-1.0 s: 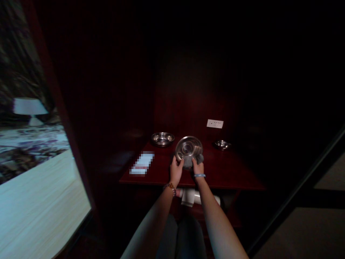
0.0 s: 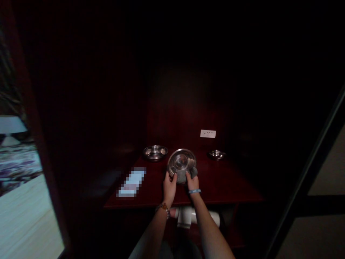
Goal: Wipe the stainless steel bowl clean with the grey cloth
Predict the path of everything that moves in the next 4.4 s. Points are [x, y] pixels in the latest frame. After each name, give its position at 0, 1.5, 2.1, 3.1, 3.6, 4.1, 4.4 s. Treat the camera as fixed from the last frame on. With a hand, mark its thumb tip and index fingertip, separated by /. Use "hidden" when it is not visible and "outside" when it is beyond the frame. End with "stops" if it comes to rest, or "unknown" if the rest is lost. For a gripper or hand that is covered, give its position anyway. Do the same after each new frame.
left hand: [177, 173]/[175, 170] [177, 175]/[171, 170] [173, 175]/[167, 168] [172, 171]/[169, 167] [176, 175]/[172, 168] [176, 177]/[172, 170] [176, 173]/[174, 167]
right hand: [187, 171]/[187, 168] [188, 173]/[188, 171] [185, 173]/[183, 177] [188, 171]/[186, 173] [189, 171]/[187, 173] [189, 170]/[191, 173] [191, 170]/[191, 172]

